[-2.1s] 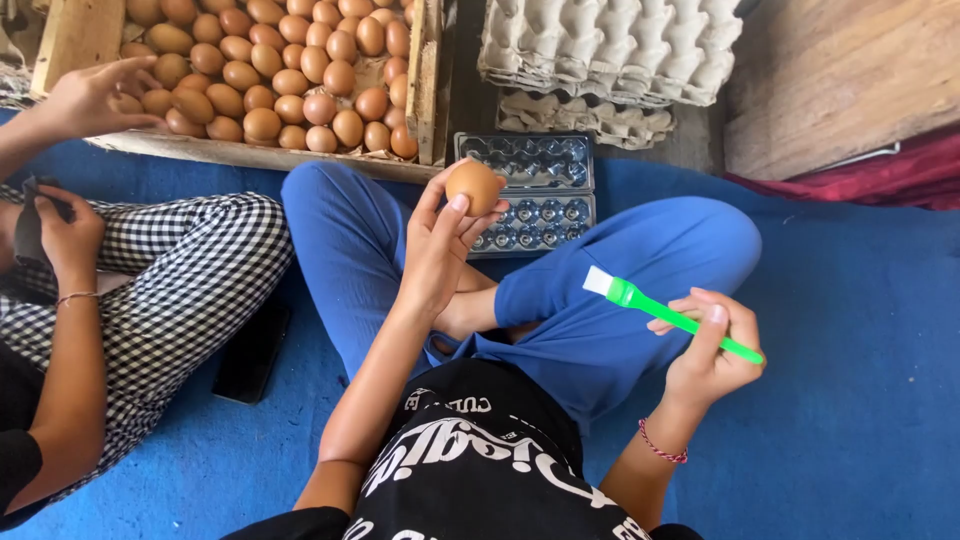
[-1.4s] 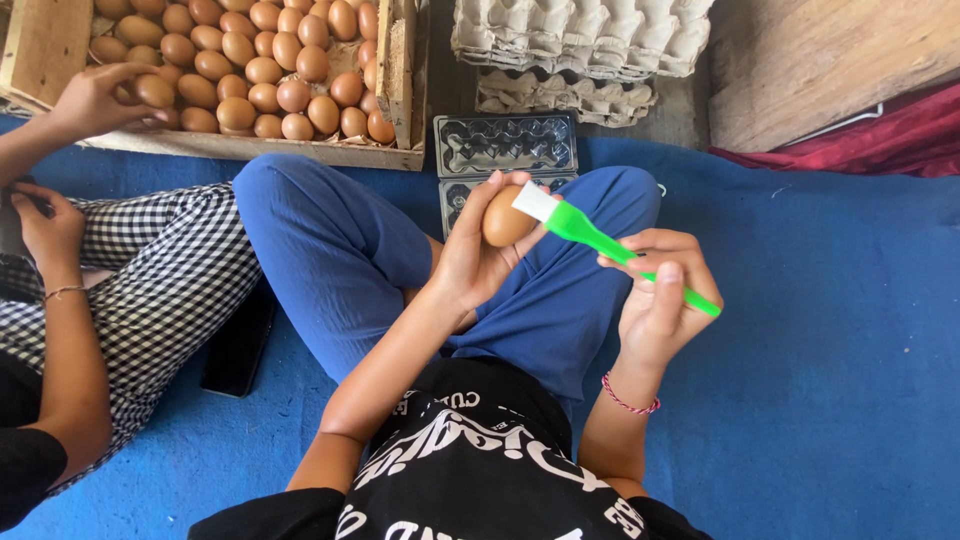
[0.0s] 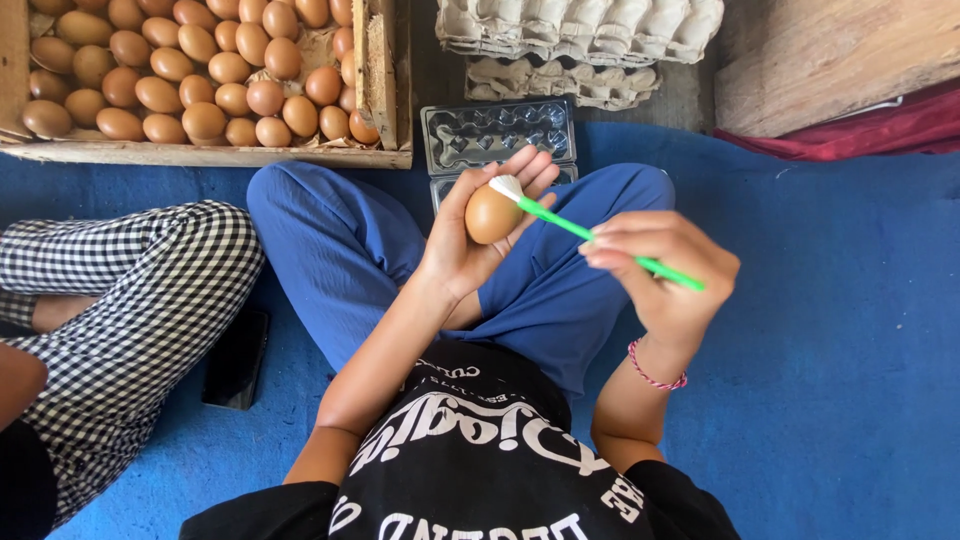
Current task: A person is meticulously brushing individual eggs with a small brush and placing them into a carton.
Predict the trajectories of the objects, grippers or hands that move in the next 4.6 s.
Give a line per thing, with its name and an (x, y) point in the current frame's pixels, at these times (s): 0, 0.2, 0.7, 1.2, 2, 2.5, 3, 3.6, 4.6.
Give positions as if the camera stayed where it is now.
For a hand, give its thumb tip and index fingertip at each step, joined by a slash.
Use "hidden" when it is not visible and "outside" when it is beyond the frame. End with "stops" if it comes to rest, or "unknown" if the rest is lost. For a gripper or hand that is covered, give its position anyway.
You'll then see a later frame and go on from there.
brown egg: (492, 213) (489, 214) (495, 206) (497, 205) (494, 199) (484, 189) (491, 192) (482, 187) (484, 181)
small green brush with white bristles: (595, 237) (604, 256) (536, 264) (548, 204) (574, 246) (596, 246) (591, 249) (621, 231) (618, 217)
left hand: (496, 160)/(530, 146) (492, 164)/(522, 148) (476, 161)/(511, 165) (434, 150)/(524, 154) (487, 158)/(514, 142) (474, 147)/(500, 134) (481, 149)/(508, 136) (464, 144)/(493, 132) (462, 138)/(491, 135)
right hand: (585, 247)/(597, 244) (594, 265)/(604, 261) (513, 269)/(528, 278) (519, 213)/(535, 214) (556, 258)/(566, 259) (592, 264)/(596, 259) (574, 261)/(581, 260) (647, 236)/(625, 238) (655, 206)/(628, 220)

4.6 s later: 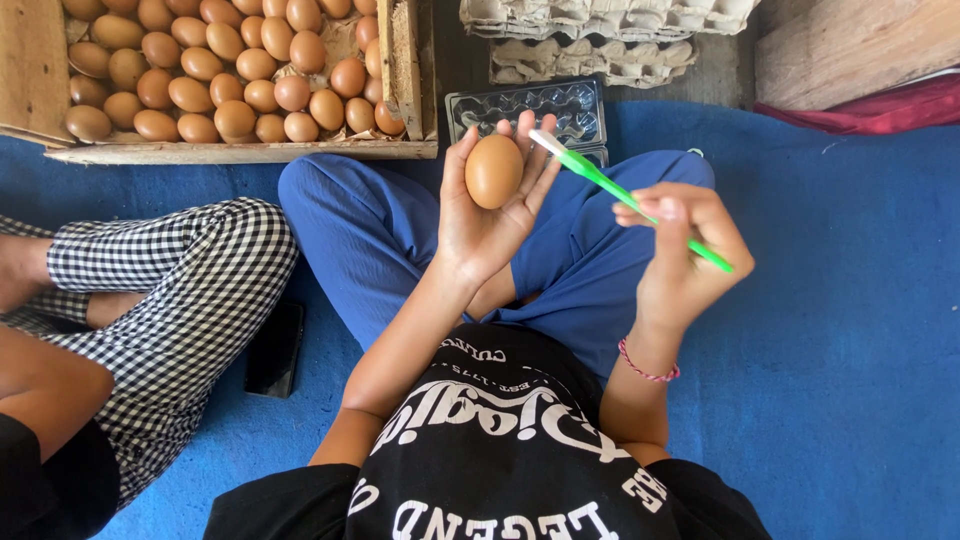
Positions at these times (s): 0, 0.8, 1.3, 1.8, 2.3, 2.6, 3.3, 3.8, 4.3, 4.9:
brown egg: (494, 171) (509, 156) (517, 192) (506, 207) (519, 206) (515, 209) (516, 208) (518, 215) (505, 218) (510, 218)
small green brush with white bristles: (631, 202) (621, 245) (689, 173) (624, 148) (651, 86) (630, 83) (618, 78) (567, 148) (617, 117) (551, 176)
left hand: (469, 128)/(499, 123) (507, 197)/(509, 111) (522, 241)/(516, 156) (520, 253)/(519, 160) (519, 251)/(519, 168) (524, 254)/(526, 172) (518, 252)/(513, 172) (517, 254)/(525, 163) (491, 237)/(527, 153) (497, 169)/(545, 156)
right hand: (671, 190)/(643, 206) (662, 224)/(628, 248) (732, 116)/(703, 153) (617, 87)/(614, 118) (637, 15)/(623, 58) (614, 18)/(598, 29) (608, 7)/(601, 47) (534, 88)/(549, 138) (599, 44)/(594, 99) (533, 123)/(558, 169)

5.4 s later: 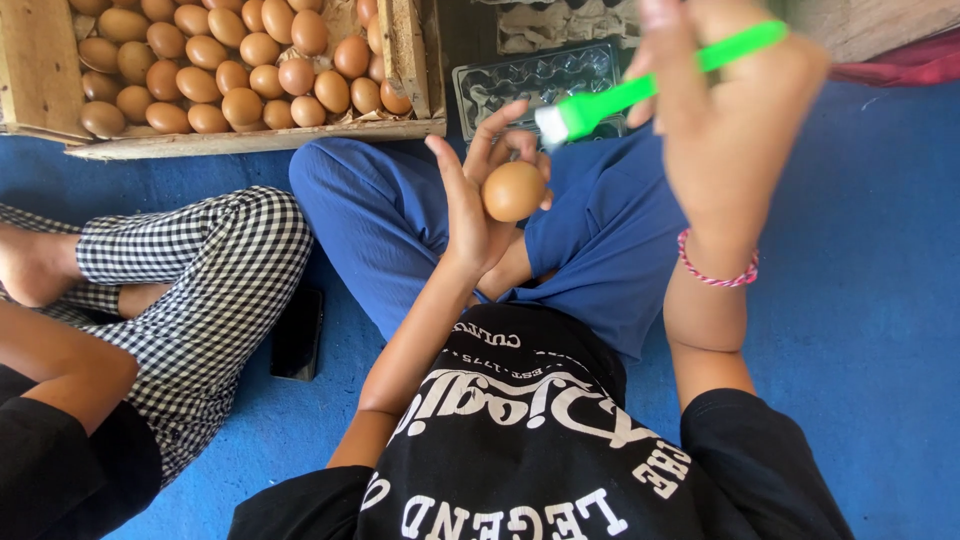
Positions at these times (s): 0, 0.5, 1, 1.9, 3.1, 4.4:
brown egg: (513, 192) (485, 184) (485, 167) (488, 145) (496, 158) (515, 191)
small green brush with white bristles: (660, 79) (579, 184) (600, 145) (600, 159) (625, 188) (633, 187)
left hand: (430, 141)/(522, 104) (477, 142)/(478, 130) (457, 135)/(485, 118) (455, 143)/(474, 100) (489, 207)/(492, 113) (531, 227)/(520, 160)
right hand: (657, 4)/(634, 46) (561, 193)/(574, 190) (632, 122)/(610, 130) (643, 130)/(606, 165) (657, 138)/(629, 171) (628, 133)/(627, 167)

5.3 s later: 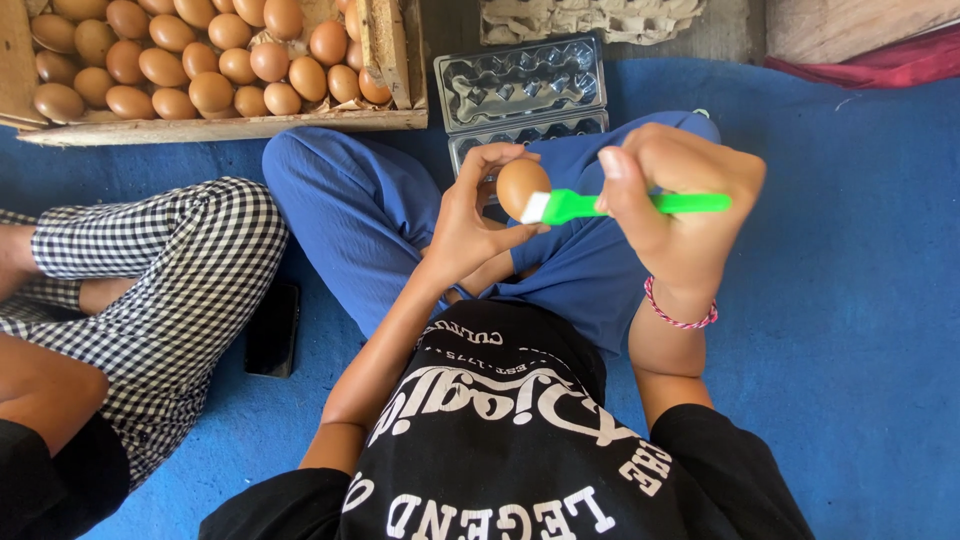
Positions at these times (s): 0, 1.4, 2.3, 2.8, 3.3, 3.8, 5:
brown egg: (522, 189) (502, 175) (511, 180) (516, 193) (520, 213) (504, 206) (482, 145)
small green brush with white bristles: (627, 204) (595, 223) (646, 168) (613, 159) (649, 165) (597, 171) (604, 185)
left hand: (539, 233)/(521, 154) (456, 158)/(506, 139) (482, 154)/(504, 152) (497, 168)/(531, 119) (518, 155)/(556, 137) (493, 145)/(530, 119) (439, 86)/(461, 96)
right hand: (604, 148)/(613, 194) (592, 213)/(587, 246) (706, 126)/(655, 185) (681, 86)/(641, 150) (743, 101)/(676, 172) (652, 112)/(622, 177) (690, 183)/(623, 189)

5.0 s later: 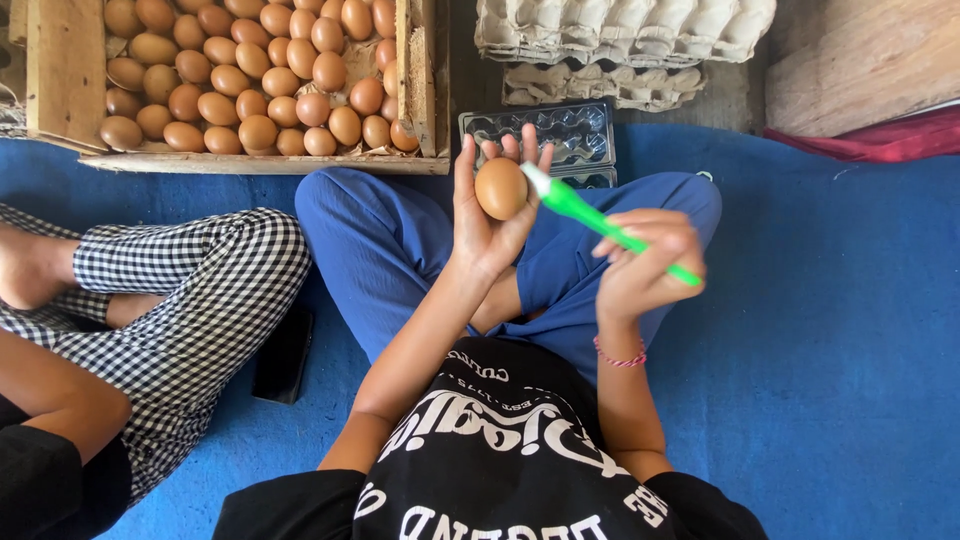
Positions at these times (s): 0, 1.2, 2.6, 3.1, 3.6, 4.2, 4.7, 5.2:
brown egg: (501, 189) (510, 207) (496, 206) (501, 215) (506, 208) (507, 210) (509, 211) (504, 205)
small green brush with white bristles: (610, 229) (616, 196) (588, 161) (580, 209) (564, 245) (522, 207) (584, 149) (622, 200)
left hand: (467, 137)/(486, 146) (510, 156)/(534, 131) (478, 178)/(511, 170) (488, 180)/(512, 170) (473, 172)/(516, 162) (458, 176)/(542, 189) (489, 172)/(530, 152) (487, 179)/(518, 125)
right hand: (687, 232)/(627, 234) (669, 184)/(624, 196) (618, 118)/(596, 147) (586, 185)/(588, 224) (573, 216)/(575, 261) (485, 166)/(526, 199) (601, 98)/(595, 135) (696, 155)/(653, 198)

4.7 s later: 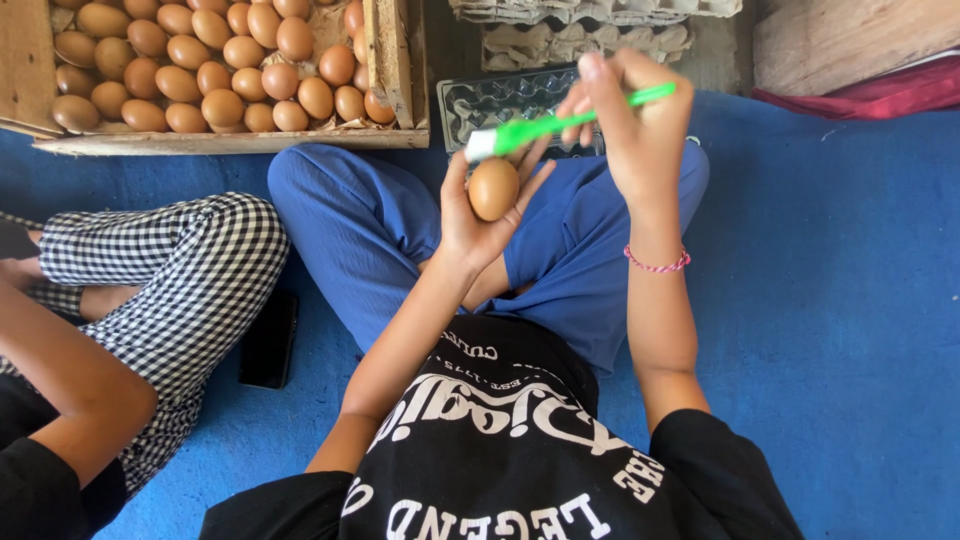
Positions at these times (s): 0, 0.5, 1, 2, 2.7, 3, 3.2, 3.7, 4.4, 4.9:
brown egg: (494, 189) (488, 182) (497, 168) outside outside outside outside outside outside outside
small green brush with white bristles: (571, 120) (612, 173) (594, 177) (619, 211) (617, 210) (618, 205) (624, 202) (617, 188) (548, 199) (546, 195)
left hand: (472, 148)/(515, 124) (470, 155)/(501, 96) (473, 142)/(497, 110) outside outside outside outside outside (338, 120)/(315, 90) (322, 122)/(296, 81)
right hand: (588, 63)/(582, 104) (688, 123)/(643, 170) (669, 139)/(614, 179) (660, 193)/(635, 212) (655, 192)/(634, 210) (658, 188)/(636, 204) (661, 184)/(640, 202) (656, 161)/(638, 181) (571, 162)/(560, 191) (570, 160)/(559, 186)

